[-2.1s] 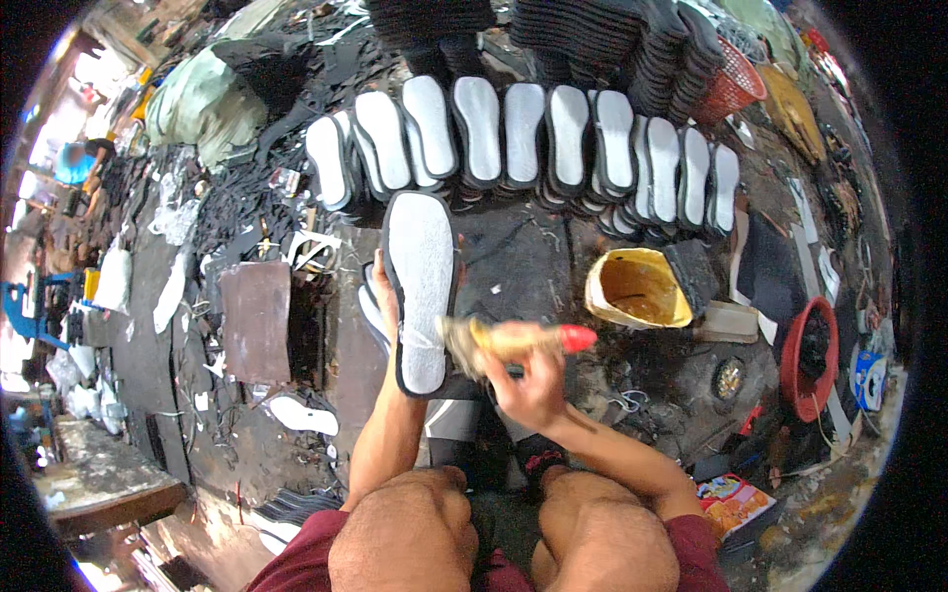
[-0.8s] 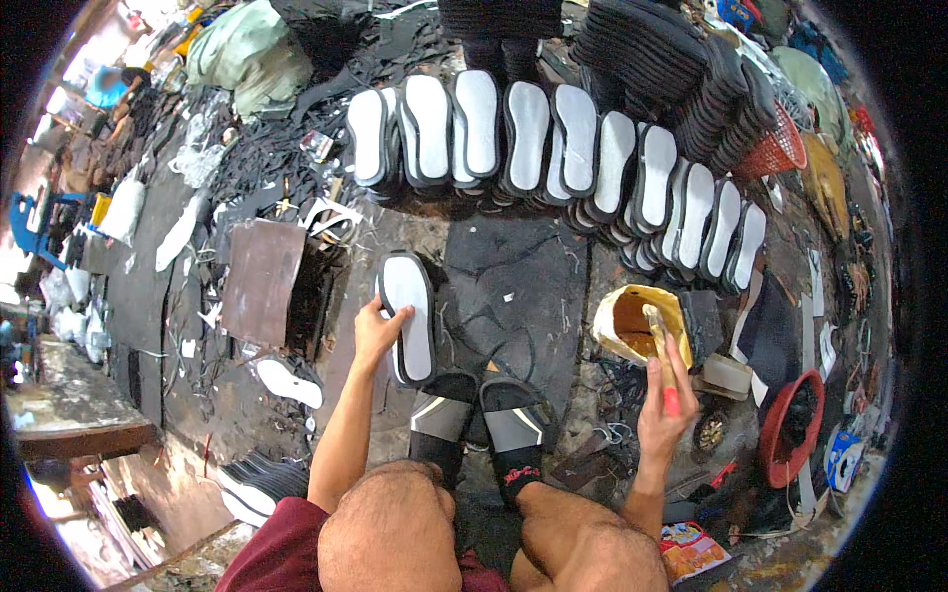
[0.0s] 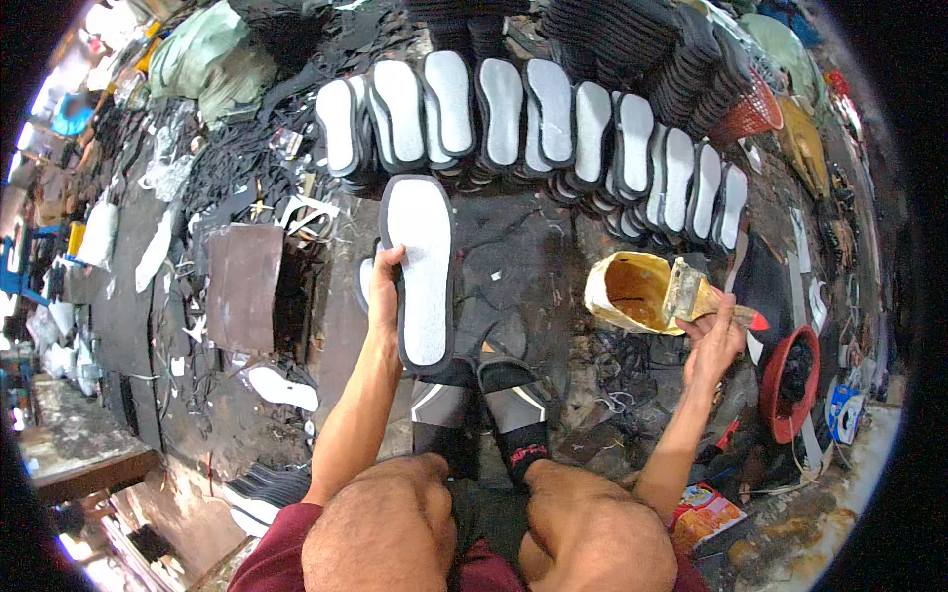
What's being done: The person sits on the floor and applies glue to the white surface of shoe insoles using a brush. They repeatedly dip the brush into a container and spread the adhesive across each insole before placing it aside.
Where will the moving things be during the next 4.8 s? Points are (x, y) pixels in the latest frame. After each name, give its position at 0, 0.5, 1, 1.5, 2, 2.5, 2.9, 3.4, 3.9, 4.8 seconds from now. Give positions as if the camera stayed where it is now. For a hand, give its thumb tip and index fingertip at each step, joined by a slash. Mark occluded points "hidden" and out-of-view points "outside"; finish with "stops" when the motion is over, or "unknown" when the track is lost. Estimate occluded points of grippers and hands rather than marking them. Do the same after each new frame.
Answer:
glue brush with red-tipped wooden handle: (711, 302) (666, 288) (668, 360) (548, 293) (452, 410) (474, 278) (542, 197) (697, 362) (727, 371) (744, 344)
white insole with black rim: (419, 272) (460, 269) (458, 261) (490, 269) (428, 269) (453, 281) (438, 282) (491, 288) (594, 124) (594, 124)
white insole with black rim: (444, 295) (444, 295) (444, 295) (444, 295) (444, 295) (444, 295) (444, 295) (444, 295) (458, 280) (466, 268)
left hand: (395, 248)/(423, 238) (442, 241)/(464, 217) (406, 205)/(475, 200) (452, 219)/(515, 218) (393, 217)/(448, 214) (406, 232)/(460, 223) (395, 237)/(451, 224) (453, 229)/(493, 234) (444, 255)/(422, 230) (400, 205)/(462, 194)
right hand: (712, 294)/(699, 286) (655, 289)/(659, 281) (666, 357)/(676, 352) (538, 311)/(556, 284) (461, 381)/(451, 368) (467, 293)/(474, 271) (506, 223)/(524, 206) (670, 365)/(691, 351) (708, 364)/(718, 355) (745, 347)/(746, 346)

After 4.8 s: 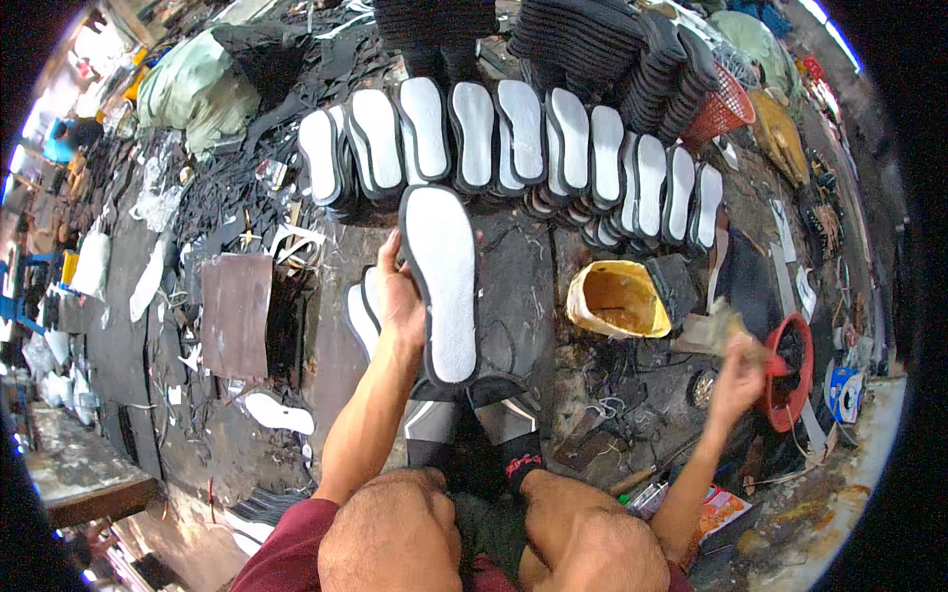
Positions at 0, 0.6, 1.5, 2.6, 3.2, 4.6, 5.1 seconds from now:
glue brush with red-tipped wooden handle: (732, 340) (541, 199) (472, 293) (713, 400) (623, 287) (503, 230) (498, 320)
white insole with black rim: (441, 284) (473, 301) (456, 298) (580, 248) (603, 145) stops
white insole with black rim: hidden (388, 314) (388, 314) (388, 314) (366, 341) (452, 287) (419, 274)
left hand: (385, 231)/(444, 218) (431, 231)/(486, 230) (406, 245)/(457, 239) (538, 174)/(583, 198) (354, 338)/(329, 326) (423, 224)/(478, 226) (372, 229)/(429, 213)
right hand: (732, 343)/(734, 343) (506, 238)/(519, 216) (469, 305)/(476, 284) (693, 400)/(715, 389) (617, 297)/(625, 290) (491, 263)/(496, 243) (467, 345)/(470, 328)

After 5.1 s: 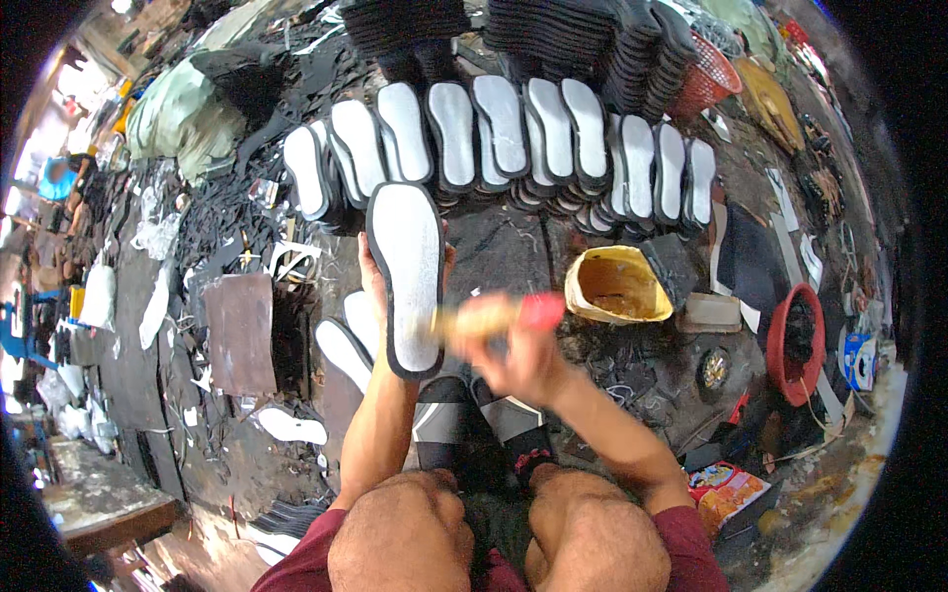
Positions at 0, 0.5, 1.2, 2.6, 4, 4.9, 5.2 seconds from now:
glue brush with red-tipped wooden handle: (489, 318) (502, 157) (721, 379) (747, 310) (457, 307) (726, 396) (739, 409)
white insole with black rim: (407, 278) (437, 306) (543, 289) (638, 152) stops
white insole with black rim: (342, 355) (342, 355) (342, 355) (352, 306) (425, 290) (567, 286) (664, 156)
left hand: (359, 237)/(414, 216) (388, 263)/(438, 247) (496, 226)/(546, 243) (327, 296)/(353, 257) (367, 257)/(417, 240) (529, 227)/(569, 247) (580, 120)/(596, 128)
right hand: (459, 347)/(461, 329) (472, 190)/(487, 175) (699, 384)/(724, 369) (728, 310)/(731, 300) (442, 336)/(444, 314) (704, 395)/(726, 384) (720, 406)/(740, 397)

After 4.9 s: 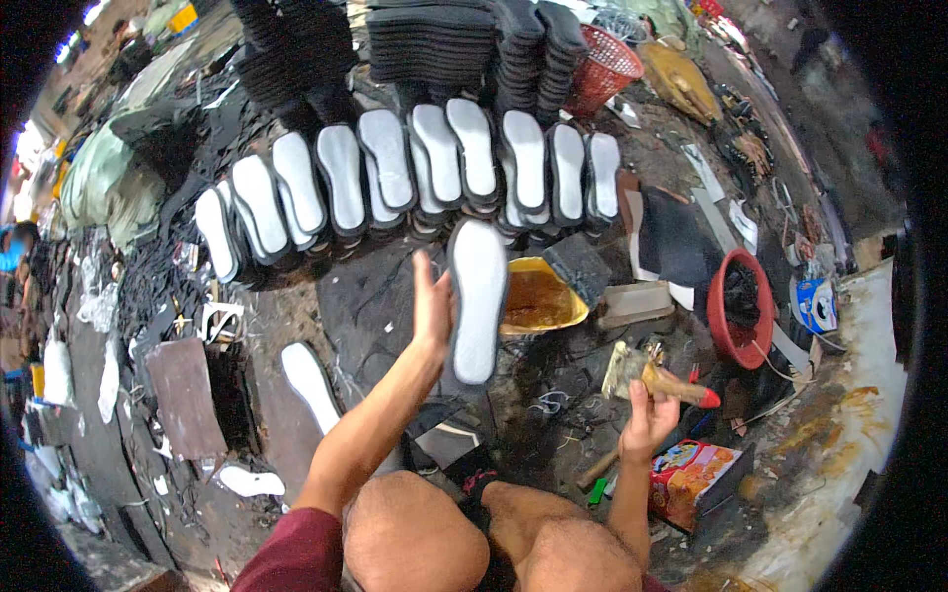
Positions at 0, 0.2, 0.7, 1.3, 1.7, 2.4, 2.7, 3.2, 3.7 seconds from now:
glue brush with red-tipped wooden handle: (659, 380) (676, 390) (538, 282) (649, 342) (396, 329) (378, 313) (347, 315) (398, 352) (406, 308)
white insole with black rim: (477, 300) (559, 153) (574, 154) stops
white insole with black rim: (311, 388) (311, 388) (319, 382) (304, 319) (327, 331) (308, 330) (329, 344) (307, 334) (303, 299)
left hand: (419, 253)/(469, 263) (455, 137)/(481, 139) (318, 385)/(278, 373) (270, 286)/(313, 256) (296, 274)/(363, 251) (267, 287)/(313, 254) (293, 303)/(334, 273) (268, 298)/(310, 264) (250, 265)/(281, 237)
right hand: (633, 384)/(657, 368) (655, 391)/(676, 377) (540, 295)/(547, 283) (635, 343)/(643, 332) (382, 367)/(382, 333) (361, 361)/(361, 345) (345, 340)/(351, 318) (376, 379)/(382, 357) (376, 368)/(414, 281)

